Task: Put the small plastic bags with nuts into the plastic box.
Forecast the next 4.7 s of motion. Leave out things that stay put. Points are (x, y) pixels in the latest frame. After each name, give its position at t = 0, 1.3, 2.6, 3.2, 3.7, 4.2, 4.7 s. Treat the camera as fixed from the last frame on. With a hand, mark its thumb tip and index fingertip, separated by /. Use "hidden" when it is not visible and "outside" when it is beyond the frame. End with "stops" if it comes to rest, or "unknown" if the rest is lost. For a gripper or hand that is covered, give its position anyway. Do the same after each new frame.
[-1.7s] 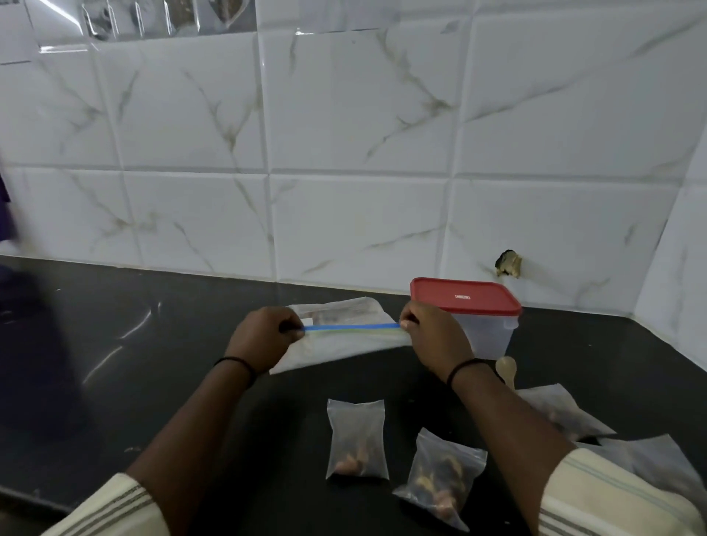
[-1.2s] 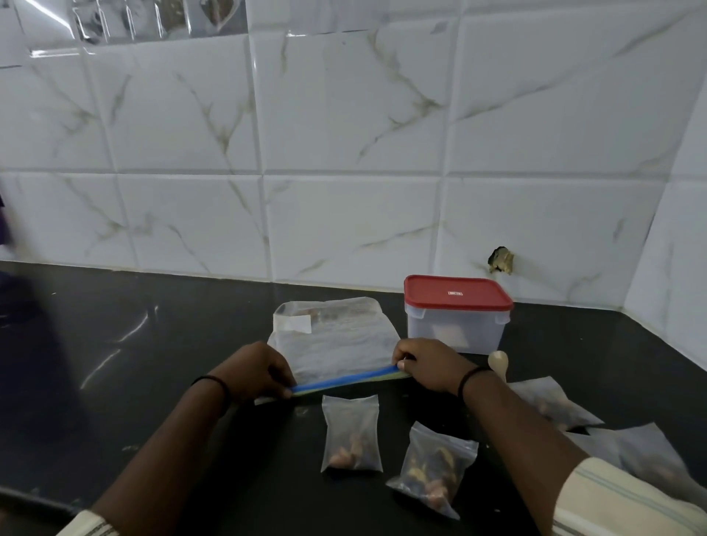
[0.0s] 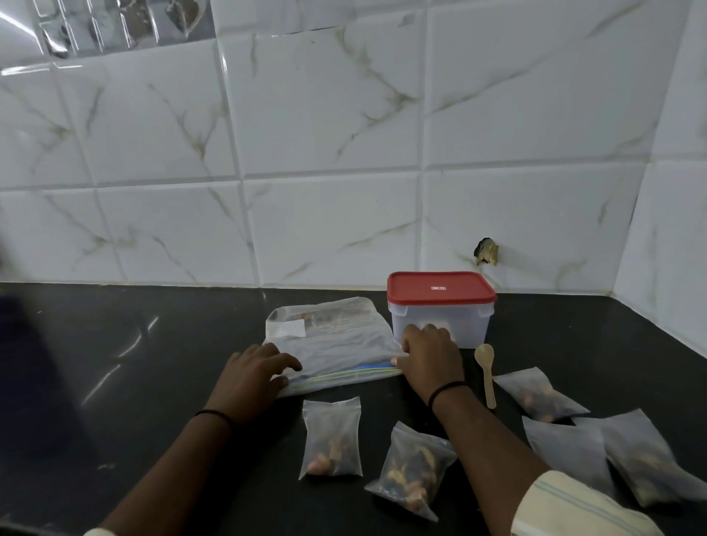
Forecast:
large zip bag with blue seal: (331, 343) (325, 347) (332, 350) (332, 352) (336, 354) (335, 354) (339, 362)
left hand: (289, 377)/(301, 368) (294, 366)/(298, 369) (305, 369)/(294, 374) (309, 369)/(307, 361) (308, 382)/(305, 388) (315, 388)/(307, 375) (309, 368)/(303, 365)
right hand: (394, 353)/(407, 344) (373, 363)/(381, 362) (372, 360)/(384, 359) (366, 362)/(367, 365) (370, 357)/(377, 354) (364, 370)/(368, 365) (369, 360)/(383, 358)

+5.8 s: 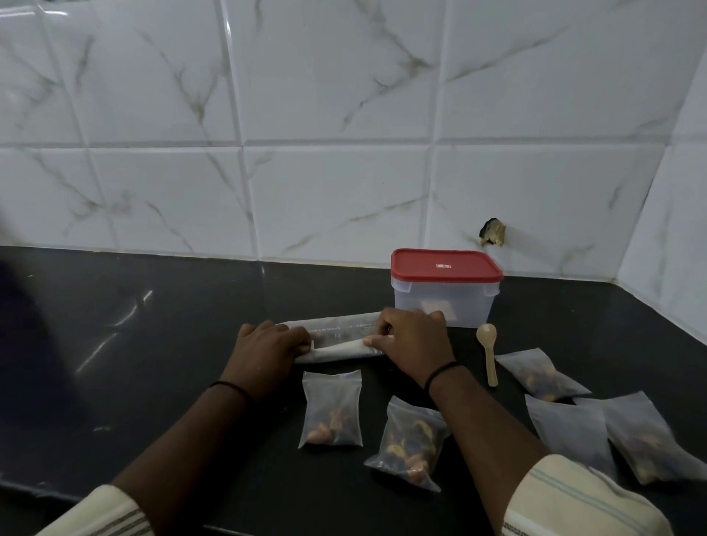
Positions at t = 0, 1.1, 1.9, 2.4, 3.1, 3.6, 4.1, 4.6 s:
left hand: (301, 338)/(308, 341) (293, 370)/(296, 355) (306, 345)/(297, 334) (291, 360)/(295, 343) (299, 327)/(299, 334) (302, 331)/(300, 323) (302, 334)/(301, 331) (306, 342)/(301, 335)
right hand: (364, 331)/(381, 331) (368, 334)/(370, 333) (368, 328)/(369, 323) (372, 324)/(371, 328) (379, 324)/(384, 328) (373, 323)/(386, 321) (357, 336)/(343, 321) (347, 344)/(346, 341)

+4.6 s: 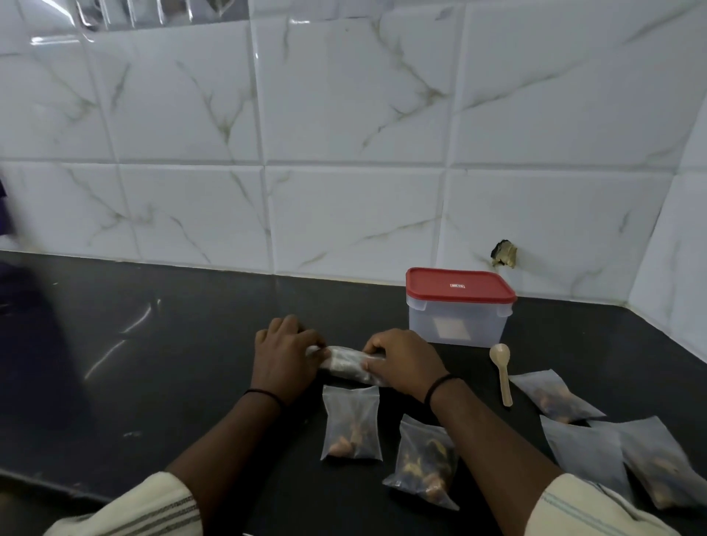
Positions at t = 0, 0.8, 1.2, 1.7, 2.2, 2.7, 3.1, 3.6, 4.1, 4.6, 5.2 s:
large zip bag with blue seal: (348, 364) (577, 333) (596, 357) (585, 363) (580, 357) stops
red plastic lid: (458, 285) (458, 285) (458, 285) (458, 285) (458, 285) (459, 283) (473, 290) (499, 234) (413, 265) (300, 345) (292, 352)
clear plastic box: (457, 320) (457, 320) (457, 320) (457, 320) (457, 320) (440, 320) (443, 334) (459, 327) (459, 333) stops
left hand: (324, 355)/(319, 349) (427, 325)/(412, 315) (428, 327)/(401, 312) (431, 333)/(395, 307) (425, 326)/(396, 301) (431, 330)/(407, 304) (442, 346)/(420, 318) (433, 359)/(411, 316) (386, 257)/(383, 259) (284, 327)/(266, 320) (343, 305)/(333, 299)
right hand: (364, 359)/(363, 356) (575, 318)/(589, 333) (586, 343)/(604, 357) (566, 334)/(593, 348) (439, 292)/(449, 279) (414, 298)/(426, 299) (433, 286)/(433, 287) (527, 206)/(519, 214) (459, 185)/(447, 223) (450, 279)/(448, 293) (500, 283)/(498, 296)

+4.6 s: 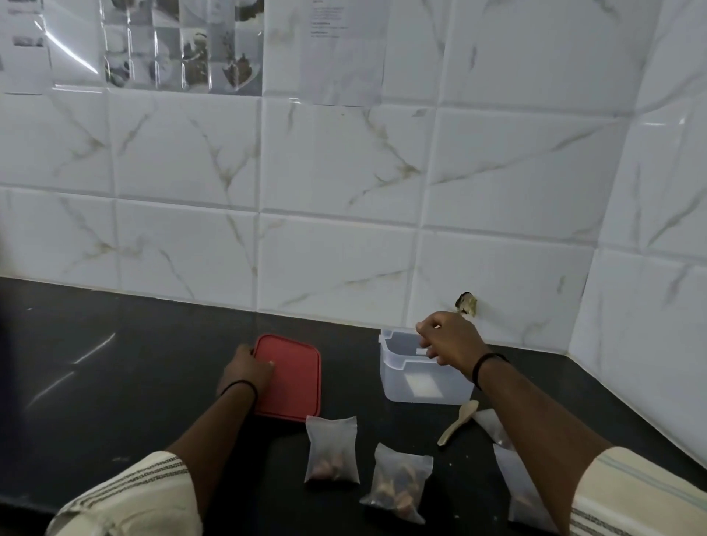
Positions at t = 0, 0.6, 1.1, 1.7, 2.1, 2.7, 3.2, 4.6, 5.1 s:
large zip bag with blue seal: (523, 393) (523, 393) (529, 400) (532, 388) (507, 337) (450, 335) (432, 333) (428, 374) (426, 376)
left hand: (271, 361)/(253, 354) (327, 343)/(318, 337) (430, 338)/(426, 336) (427, 334)/(424, 330) (438, 281)/(429, 308) (406, 321)/(395, 322) (389, 331)/(387, 336) (388, 359)/(383, 350) (419, 352)/(393, 351)
right hand: (421, 323)/(419, 335) (461, 329)/(459, 339) (521, 377)/(540, 399) (538, 390)/(545, 397) (512, 341)/(510, 334) (487, 338)/(511, 339) (478, 340)/(471, 326) (430, 335)/(437, 340) (425, 359)/(439, 374)

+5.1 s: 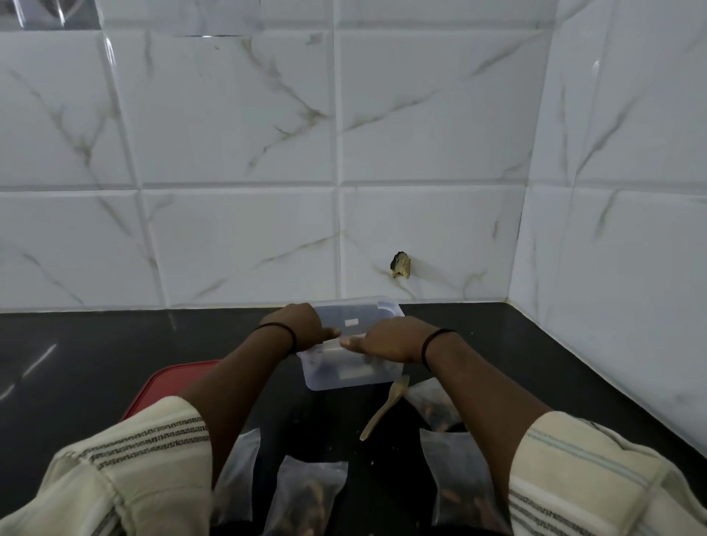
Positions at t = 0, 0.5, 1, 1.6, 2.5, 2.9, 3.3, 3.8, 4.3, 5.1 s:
large zip bag with blue seal: (348, 359) (317, 388) (318, 396) (318, 396) (318, 396) (318, 396) hidden hidden hidden hidden
clear plastic box: (351, 351) (327, 376) stops
small bag of nuts: (236, 479) (236, 479) (236, 479) (229, 475) (271, 323) (292, 348) (306, 370) (307, 379) (308, 388) hidden
small bag of mixed nuts: (306, 500) (306, 500) (306, 500) (311, 491) (334, 348) (345, 369) (351, 376) (351, 381) (351, 388) hidden
small bag of nuts: (523, 478) (523, 478) (523, 478) (523, 478) (523, 478) (523, 478) (523, 478) (523, 478) (523, 478) (539, 483)
left hand: (341, 332)/(313, 335) (312, 344)/(292, 370) (238, 323)/(226, 342) (237, 466)/(215, 453) (276, 297)/(285, 291) (298, 326)/(305, 323) (308, 357)/(317, 352) (306, 353)/(304, 359) (344, 308)/(329, 323) (452, 449)/(429, 447)
right hand: (340, 343)/(363, 354) (329, 383)/(352, 392) (313, 375)/(328, 351) (296, 487)/(328, 469) (345, 324)/(336, 329) (347, 352)/(343, 349) (345, 353)/(349, 342) (334, 353)/(343, 350) (364, 314)/(367, 325) (518, 457)/(552, 457)

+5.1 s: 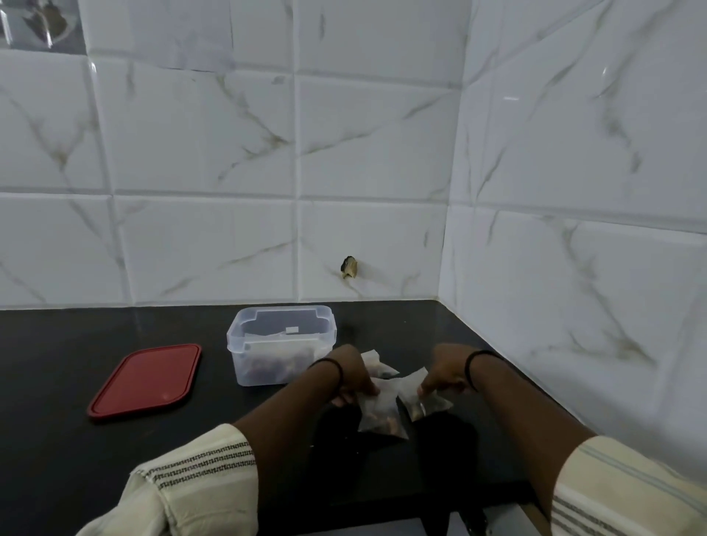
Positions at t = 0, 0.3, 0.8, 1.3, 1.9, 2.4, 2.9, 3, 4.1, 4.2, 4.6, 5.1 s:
small bag of nuts: (382, 409) (375, 398) (317, 319) (259, 296) (264, 316) (265, 347) (261, 338) stops
small bag of nuts: (422, 396) (419, 400) (399, 338) (301, 308) (298, 331) (302, 331) (302, 331) (302, 331) (302, 331) (302, 331) hidden hidden
smallest bag of nuts: (377, 365) (377, 365) (377, 365) (377, 365) (377, 365) (377, 365) (377, 365) (368, 363) (309, 280) (286, 274) (272, 321) (260, 323)
left hand: (375, 392)/(359, 392) (372, 375)/(369, 375) (311, 301)/(310, 302) (252, 276)/(251, 279) (262, 296)/(260, 299) (275, 335)/(272, 334) (270, 288)/(268, 300) (261, 283)/(260, 296) (223, 300)/(250, 325) stops
right hand: (419, 393)/(440, 389) (406, 408)/(423, 396) (397, 339)/(410, 332) (300, 300)/(315, 295) (305, 298)/(305, 314) (337, 295)/(326, 306) (367, 338)/(379, 343) (361, 352)/(377, 355) (322, 283)/(319, 263) (300, 277)/(304, 256) (285, 307)/(289, 307) (261, 302)/(267, 327)

